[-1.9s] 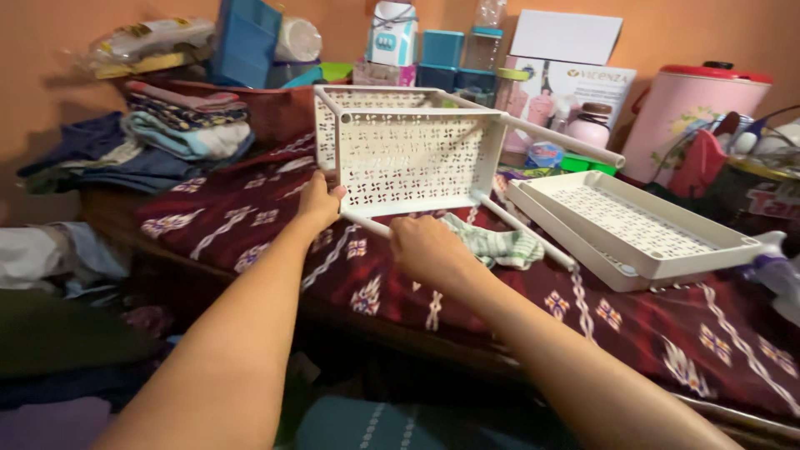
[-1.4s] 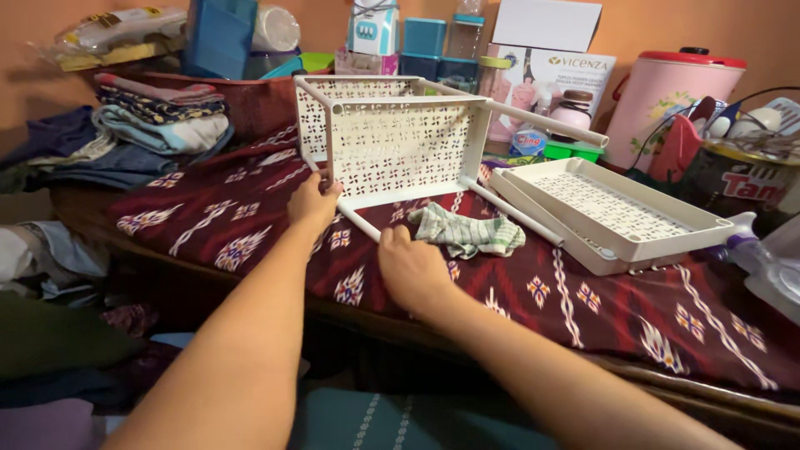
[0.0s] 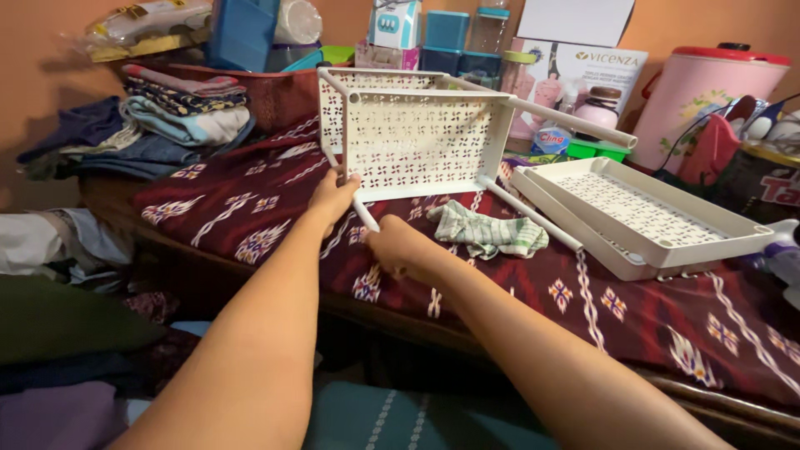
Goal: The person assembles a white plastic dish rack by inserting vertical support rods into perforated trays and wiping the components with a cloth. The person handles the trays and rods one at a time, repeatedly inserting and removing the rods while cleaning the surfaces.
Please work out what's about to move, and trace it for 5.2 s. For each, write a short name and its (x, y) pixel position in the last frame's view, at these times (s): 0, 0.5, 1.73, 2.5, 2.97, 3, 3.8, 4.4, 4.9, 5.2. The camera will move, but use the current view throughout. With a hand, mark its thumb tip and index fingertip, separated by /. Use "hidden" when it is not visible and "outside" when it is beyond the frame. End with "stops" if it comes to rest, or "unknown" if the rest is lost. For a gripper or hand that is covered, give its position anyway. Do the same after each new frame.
white plastic support rod: (375, 230) (352, 235) (343, 246) (330, 237) (367, 249) stops
white plastic support rod: hidden hidden hidden hidden hidden hidden hidden (488, 189) (424, 188) (459, 217)
green and white checked cloth: (490, 233) (490, 233) (490, 233) (490, 233) (490, 233) (490, 233) (598, 248) (557, 247) (483, 177) (411, 226)
left hand: (358, 178)/(347, 171) (337, 161)/(336, 160) (335, 161)/(335, 163) (329, 161)/(333, 164) (359, 194)/(342, 180) (359, 197)/(343, 184) (542, 249)/(509, 203) (481, 178)/(462, 201) (401, 177)/(389, 170) (398, 198)/(413, 196)
right hand: (363, 235)/(375, 249) (342, 235)/(350, 254) (331, 219)/(324, 229) (332, 229)/(322, 241) (400, 215)/(406, 216) (414, 215)/(422, 208) (573, 223)/(608, 232) (523, 223)/(536, 210) (499, 151)/(491, 131) (414, 223)/(407, 181)

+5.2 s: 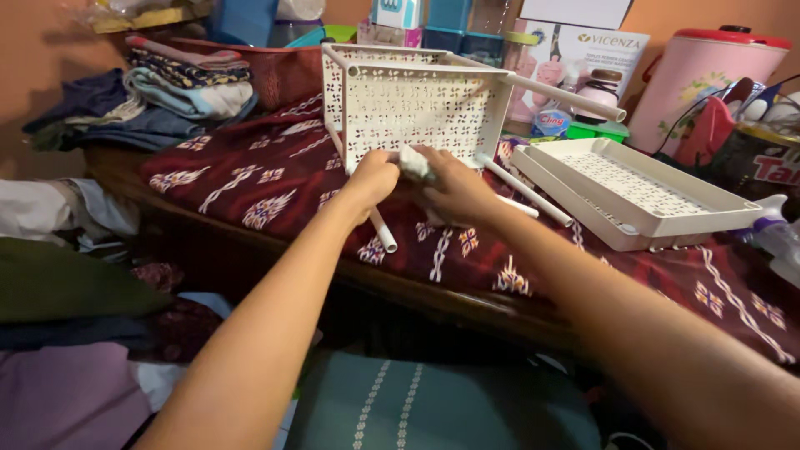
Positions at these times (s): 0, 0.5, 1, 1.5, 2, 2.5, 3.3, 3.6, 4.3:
white plastic support rod: (462, 186) (458, 181) (426, 163) (371, 150) (396, 111) (385, 104) (366, 97) (367, 100) (351, 108)
green and white checked cloth: (422, 169) (430, 181) (439, 174) (487, 205) (468, 168) stops
left hand: (404, 168)/(419, 167) (388, 161)/(391, 169) (364, 134)/(355, 162) (294, 155)/(302, 182) (328, 109)/(326, 95) (358, 98)/(356, 63) (351, 104)/(351, 69) (351, 106)/(344, 68) (346, 116)/(341, 95)
right hand: (420, 190)/(413, 150) (432, 198)/(447, 184) (436, 196)/(451, 173) (459, 169)/(489, 125) (413, 137)/(416, 153) (396, 123)/(391, 138) (365, 105)/(362, 116) (361, 99)/(360, 111) (340, 93)/(342, 107)

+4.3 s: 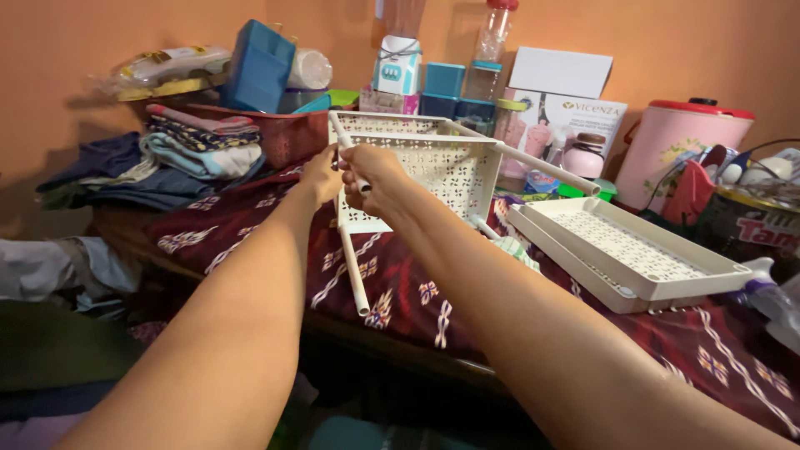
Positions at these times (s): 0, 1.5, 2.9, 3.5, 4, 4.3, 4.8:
partly assembled white plastic rack: (416, 172) (415, 166) (402, 162) stops
white plastic support rod: (352, 267) (337, 242) (326, 232) stops
white plastic support rod: (354, 162) (327, 132) stops
green and white checked cloth: (515, 252) (515, 252) (515, 252) (560, 274) (588, 287) (491, 253) (432, 262)
white perforated plastic tray: (625, 244) (625, 244) (600, 227) (431, 238) (436, 229) (437, 216) (453, 210)
left hand: (349, 170)/(344, 150) (344, 240)/(347, 245) (444, 204)/(452, 222) (351, 224)/(353, 236) (344, 208)/(354, 211) (358, 206)/(359, 198) (360, 204)/(361, 188)
right hand: (343, 152)/(345, 166) (514, 236)/(505, 232) (651, 275)/(644, 261) (531, 257)/(542, 229) (571, 280)/(594, 280) (491, 232)/(497, 207) (431, 277)/(420, 261)

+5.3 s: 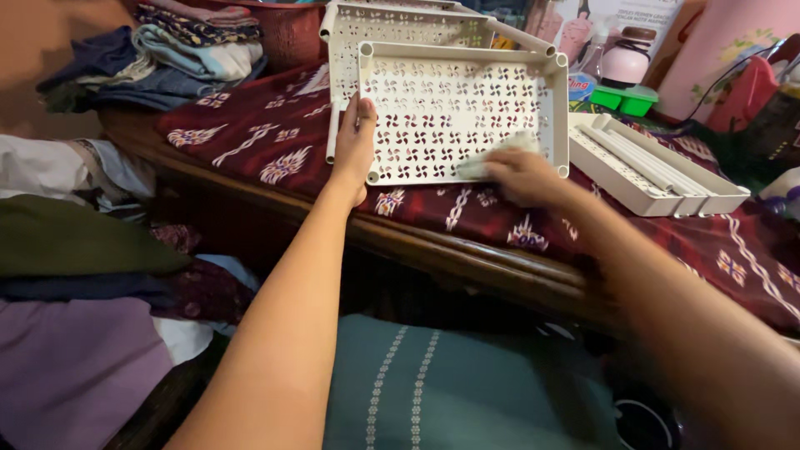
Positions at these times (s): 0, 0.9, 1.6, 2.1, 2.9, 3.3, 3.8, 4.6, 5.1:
green and white checked cloth: (494, 159) (378, 159) (393, 105) (479, 130) (545, 138) (545, 170) (428, 182) (586, 13) (473, 92)
white perforated plastic tray: (460, 115) (460, 118) (489, 139) (479, 151) (482, 147) (484, 148) (493, 152) (488, 49) (467, 92)
left hand: (367, 100)/(361, 92) (334, 105)/(360, 111) (370, 114)/(376, 115) (387, 137)/(388, 107) (386, 148)/(392, 106) (387, 144)/(392, 108) (388, 144)/(393, 116) (364, 84)/(389, 105) (360, 77)/(385, 76)
right hand: (485, 165)/(479, 164) (378, 160)/(376, 142) (391, 146)/(379, 125) (485, 138)/(488, 112) (556, 151)/(566, 128) (558, 169)/(571, 161) (421, 198)/(450, 175) (563, 12)/(550, 30) (516, 72)/(492, 103)

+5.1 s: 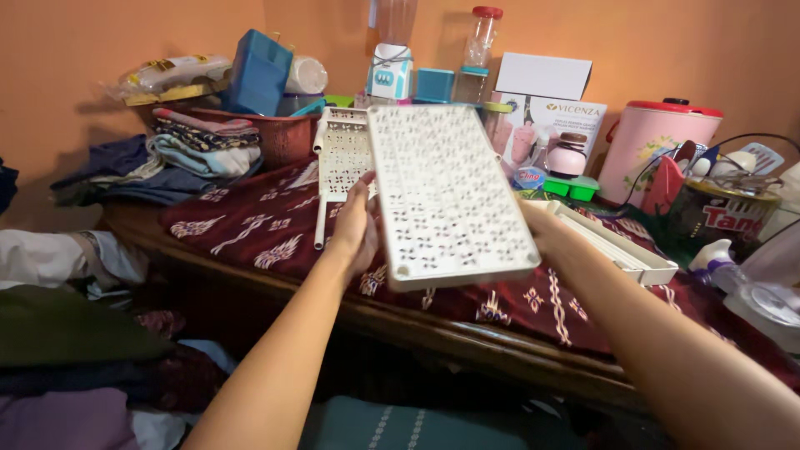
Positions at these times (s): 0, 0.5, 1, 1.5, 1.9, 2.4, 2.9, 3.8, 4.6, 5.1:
green and white checked cloth: (455, 192) (380, 243) (369, 257) (404, 258) (427, 273) (409, 158) (469, 177) (466, 289) (449, 268) (432, 270)
white perforated plastic tray: (448, 194) (422, 258) (422, 259) (422, 247) (420, 245) (426, 165) (409, 235) (433, 245) (456, 235) (435, 236)
left hand: (362, 183)/(382, 181) (363, 230)/(378, 236) (359, 231)/(379, 235) (387, 218)/(393, 227) (380, 221)/(394, 226) (403, 112)/(425, 116) (450, 215)/(450, 229) (363, 241)/(384, 240) (409, 274)/(403, 256) (363, 255)/(363, 252)
right hand: (483, 180)/(468, 202) (383, 276)/(363, 249) (389, 278)/(374, 254) (423, 278)/(413, 262) (439, 308)/(413, 279) (423, 188)/(409, 156) (469, 178)/(472, 162) (462, 285)/(472, 280) (442, 276)/(457, 262) (426, 274)/(433, 257)

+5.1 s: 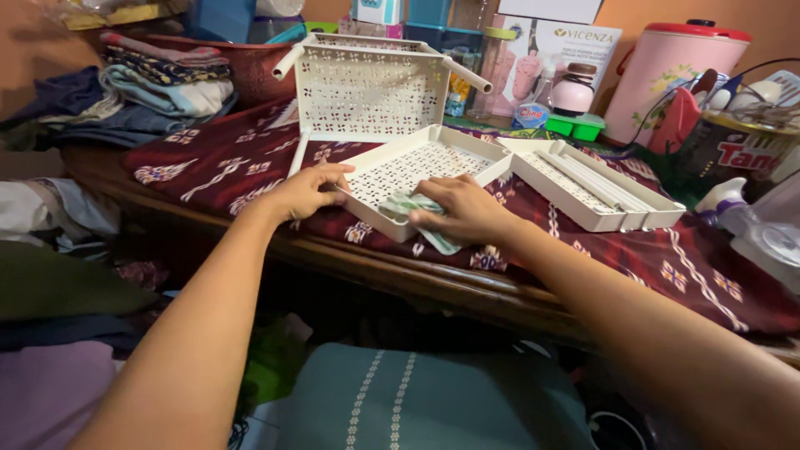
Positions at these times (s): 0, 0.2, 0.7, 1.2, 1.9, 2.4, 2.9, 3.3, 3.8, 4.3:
green and white checked cloth: (419, 215) (426, 205) (455, 204) (456, 225) (430, 253) (395, 212) (398, 167) (409, 215) (405, 211) (419, 207)
white perforated plastic tray: (422, 177) (430, 176) (425, 181) (402, 178) (438, 196) (439, 195) (439, 201) (443, 198) (441, 202) (425, 157)
left hand: (344, 200)/(344, 197) (351, 183)/(355, 182) (357, 210)/(345, 197) (405, 213)/(415, 200) (389, 192)/(361, 167) (383, 173)/(381, 163) (377, 176)/(381, 164) (381, 174)/(384, 162) (381, 171)/(389, 158) (367, 132)/(374, 107)
right hand: (411, 220)/(419, 200) (418, 226)/(416, 198) (446, 222)/(456, 204) (427, 226)/(445, 210) (395, 221)/(429, 240) (411, 229)/(422, 234) (393, 170)/(396, 172) (430, 238)/(407, 221) (412, 238)/(393, 237) (448, 232)/(420, 236)

